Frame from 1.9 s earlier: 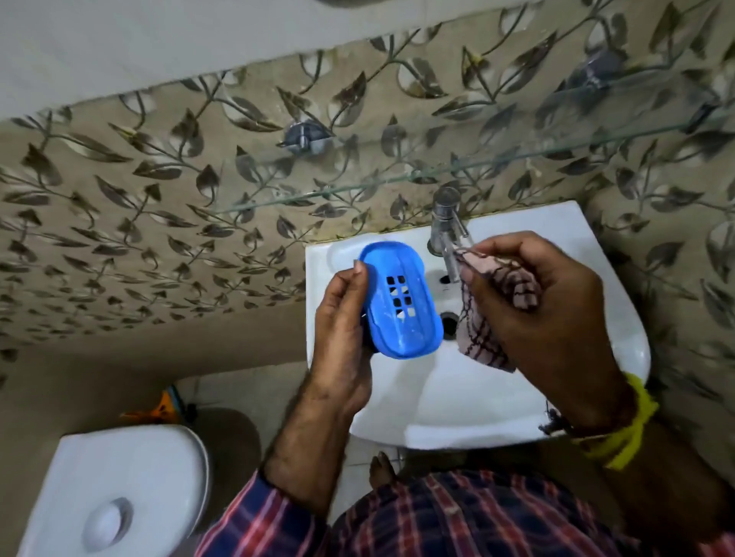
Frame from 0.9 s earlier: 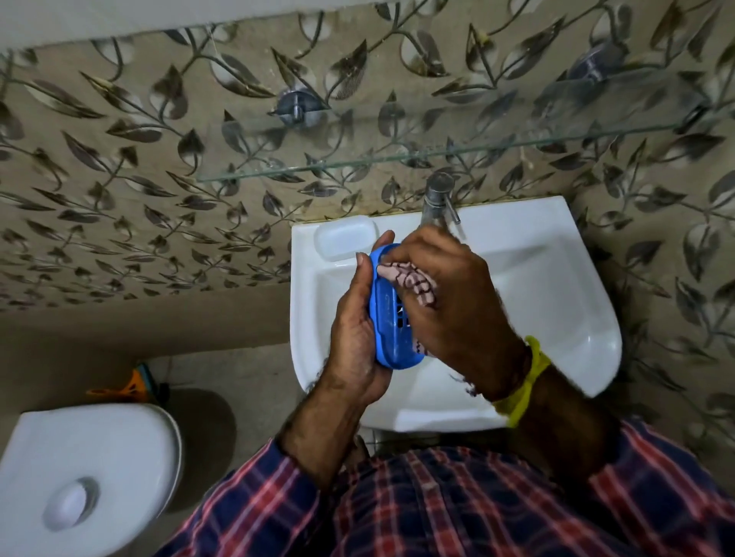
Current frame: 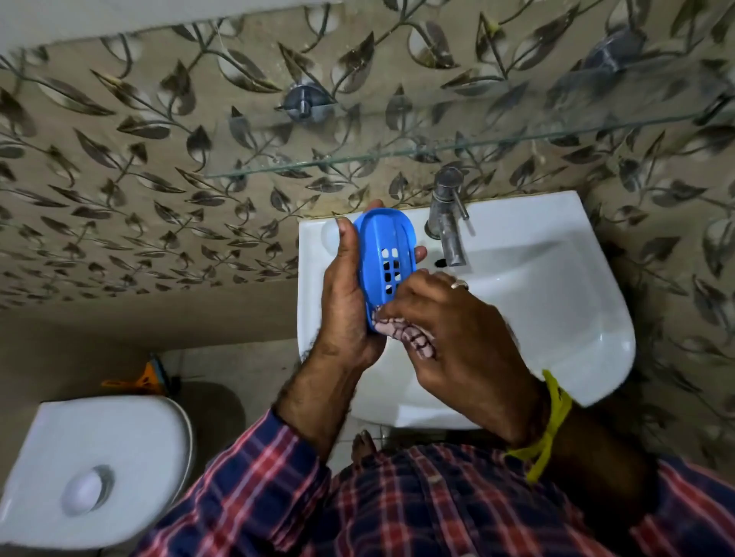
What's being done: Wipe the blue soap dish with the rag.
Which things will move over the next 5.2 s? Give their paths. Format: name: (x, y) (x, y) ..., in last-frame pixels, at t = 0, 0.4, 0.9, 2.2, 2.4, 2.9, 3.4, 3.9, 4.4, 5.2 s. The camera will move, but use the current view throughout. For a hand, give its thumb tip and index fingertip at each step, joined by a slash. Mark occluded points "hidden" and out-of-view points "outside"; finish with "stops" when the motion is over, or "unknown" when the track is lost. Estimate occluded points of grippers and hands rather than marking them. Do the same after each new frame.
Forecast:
blue soap dish: (388, 266) (391, 262) (396, 266) (403, 298) (402, 305) (405, 298) (406, 303) (403, 301) (398, 274) (401, 266)
checkered rag: (408, 334) (420, 321) (435, 307) (427, 273) (419, 277) (446, 275) (449, 278) (447, 283) (443, 303) (439, 310)
left hand: (350, 226)/(401, 244) (356, 220)/(406, 233) (374, 220)/(399, 232) (381, 248)/(405, 244) (381, 254)/(404, 250) (380, 255)/(398, 249) (390, 258)/(402, 248) (380, 255)/(398, 245) (374, 234)/(397, 224) (377, 226)/(393, 213)
right hand: (403, 334)/(376, 317) (420, 324)/(397, 309) (432, 307)/(413, 292) (424, 274)/(410, 255) (415, 264)/(401, 256) (435, 260)/(436, 258) (431, 264)/(434, 264) (422, 278)/(429, 282) (424, 293)/(429, 301) (421, 304)/(427, 306)

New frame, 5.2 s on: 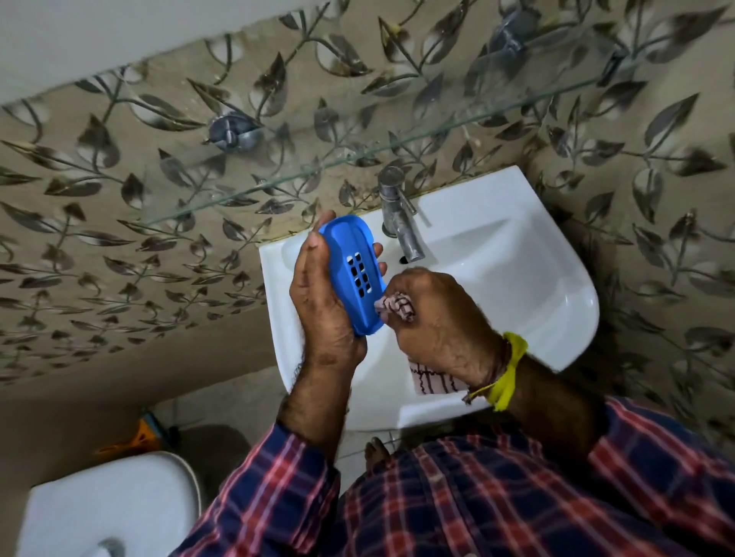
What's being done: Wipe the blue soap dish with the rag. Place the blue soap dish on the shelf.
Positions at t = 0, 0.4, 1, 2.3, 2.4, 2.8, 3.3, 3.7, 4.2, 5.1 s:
blue soap dish: (354, 274) (356, 279) (351, 284) (354, 306) (351, 306) (347, 312) (366, 312) (347, 320) (345, 222) (341, 134)
checkered rag: (399, 309) (395, 317) (392, 325) (439, 331) (439, 331) (420, 327) (385, 298) (451, 304) (453, 298) (430, 288)
left hand: (319, 241)/(338, 224) (323, 239)/(345, 232) (320, 242)/(353, 247) (354, 301)/(324, 278) (353, 305)/(319, 285) (344, 309)/(336, 286) (339, 279)/(363, 272) (326, 292)/(336, 283) (354, 199)/(322, 158) (358, 99)/(354, 83)
right hand: (380, 307)/(387, 307) (386, 321)/(373, 314) (400, 316)/(369, 321) (406, 304)/(400, 292) (404, 301)/(399, 290) (402, 295)/(391, 280) (378, 295)/(364, 291) (438, 263)/(436, 254) (435, 253)/(433, 253) (411, 244)/(411, 243)

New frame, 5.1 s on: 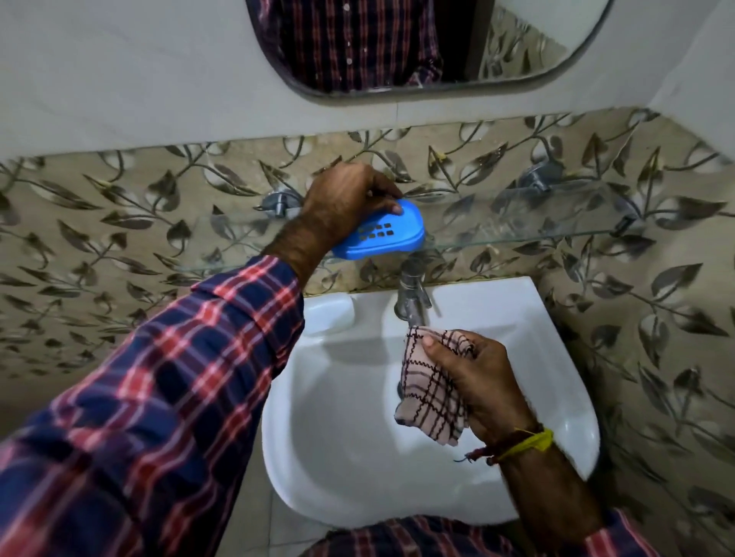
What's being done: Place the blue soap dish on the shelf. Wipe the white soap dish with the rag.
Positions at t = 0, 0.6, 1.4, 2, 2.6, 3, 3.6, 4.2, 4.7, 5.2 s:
checkered rag: (434, 388) (430, 403) (418, 409) (422, 458) (412, 480) (417, 464) (422, 430) (417, 445) (422, 424) (403, 460)
white soap dish: (327, 312) (327, 312) (356, 382) (374, 419) (382, 383) (389, 375) (390, 377) (378, 389) (378, 385) (373, 366)
left hand: (399, 203)/(398, 188) (331, 351)/(317, 328) (362, 423)/(328, 340) (380, 378)/(391, 351) (377, 353)/(401, 334) (386, 340)/(408, 325) (398, 375)/(409, 335) (364, 356)/(406, 345) (354, 344)/(390, 316) (363, 321)/(399, 341)
right hand: (424, 340)/(423, 339) (414, 363)/(418, 356) (395, 375)/(393, 364) (384, 408)/(383, 393) (370, 424)/(367, 424) (376, 417)/(378, 425) (395, 356)/(389, 355) (384, 394)/(375, 396) (388, 377)/(395, 378) (371, 408)/(372, 408)

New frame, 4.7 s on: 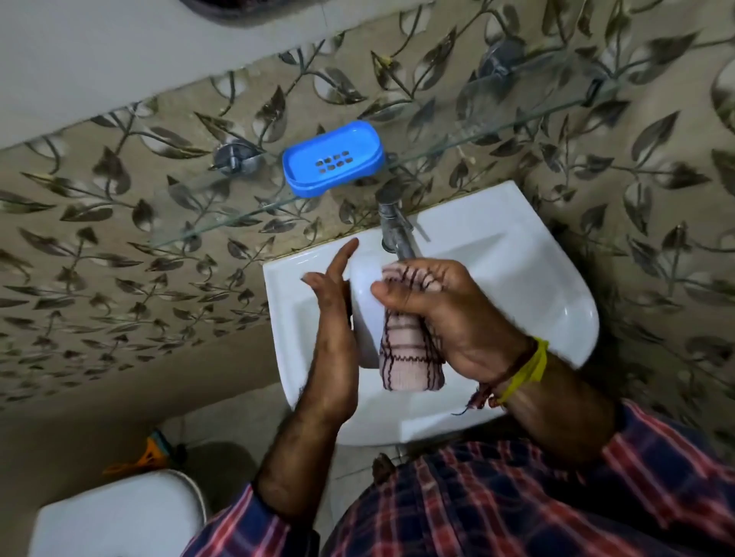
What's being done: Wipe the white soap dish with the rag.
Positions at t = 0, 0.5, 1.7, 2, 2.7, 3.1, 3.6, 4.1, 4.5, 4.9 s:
checkered rag: (410, 330) (402, 367) (399, 349) (399, 361) (423, 333) (369, 339) (369, 367) (379, 323) (375, 306) (382, 291)
white soap dish: (370, 310) (365, 296) (357, 301) (353, 301) (348, 325) (369, 352) (350, 314) (363, 318) (368, 321) (383, 328)
left hand: (324, 266)/(364, 240) (337, 250)/(381, 264) (324, 272)/(379, 270) (298, 260)/(387, 280) (266, 284)/(348, 273) (318, 307)/(385, 301) (298, 277)/(364, 276) (324, 275)/(388, 275) (331, 276)/(390, 267) (344, 278)/(398, 271)
right hand: (370, 296)/(375, 293) (362, 329)/(364, 329) (359, 320)/(369, 326) (356, 341)/(351, 325) (382, 306)/(383, 282) (356, 337)/(339, 333) (355, 366)/(362, 374) (372, 329)/(370, 323) (372, 303)/(358, 298) (378, 282)/(375, 291)

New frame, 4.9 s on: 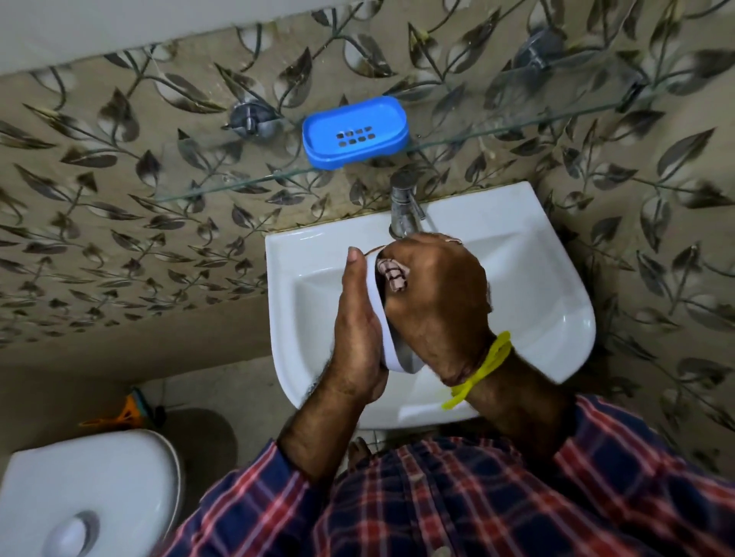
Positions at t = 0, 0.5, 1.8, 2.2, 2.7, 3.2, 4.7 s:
checkered rag: (393, 274) (406, 310) (392, 291) (382, 323) (396, 296) (405, 302) (403, 311)
white soap dish: (387, 312) (351, 285) (368, 304) (356, 314) (359, 316) (359, 323) (346, 320)
left hand: (354, 257)/(409, 258) (300, 240)/(348, 230) (382, 308)/(371, 327) (378, 316)/(372, 324) (381, 321)/(371, 327) (384, 328)/(372, 324) (377, 323)/(349, 302)
right hand: (391, 265)/(385, 274) (360, 334)/(368, 298) (404, 293)/(369, 273) (395, 312)/(356, 293) (406, 297)/(373, 278) (399, 299)/(378, 280) (369, 303)/(361, 270)

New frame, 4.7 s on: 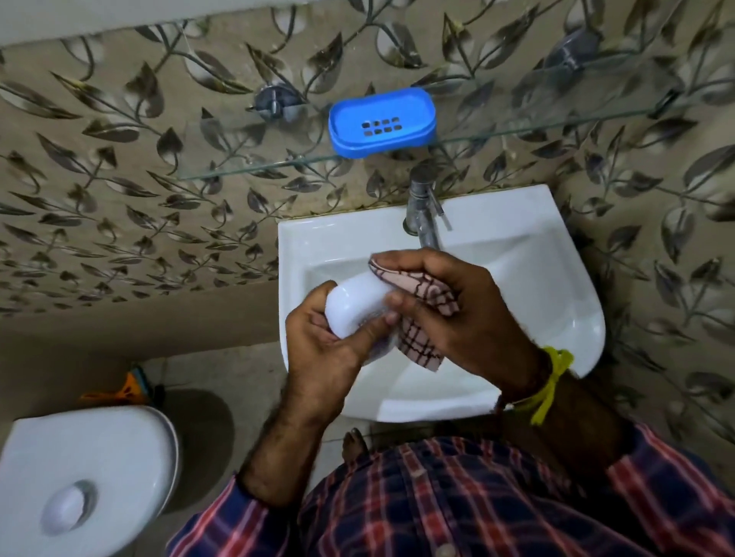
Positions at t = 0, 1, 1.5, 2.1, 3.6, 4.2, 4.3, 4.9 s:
checkered rag: (423, 304) (427, 302) (415, 301) (403, 296) (424, 319) (435, 286) (409, 271) (381, 318)
white soap dish: (364, 310) (365, 306) (343, 313) (357, 303) (358, 284) (372, 303) (382, 309) (360, 317)
left hand: (395, 315)/(368, 293) (398, 311)/(368, 295) (368, 319)/(343, 295) (391, 321)/(355, 317) (367, 272)/(365, 250) (318, 246)/(390, 256) (340, 253)/(388, 246) (322, 256)/(361, 244)
right hand: (389, 294)/(382, 261) (395, 285)/(383, 267) (376, 318)/(383, 290) (382, 296)/(367, 276) (397, 271)/(397, 262) (401, 269)/(400, 256) (392, 270)/(380, 254) (370, 322)/(348, 310)

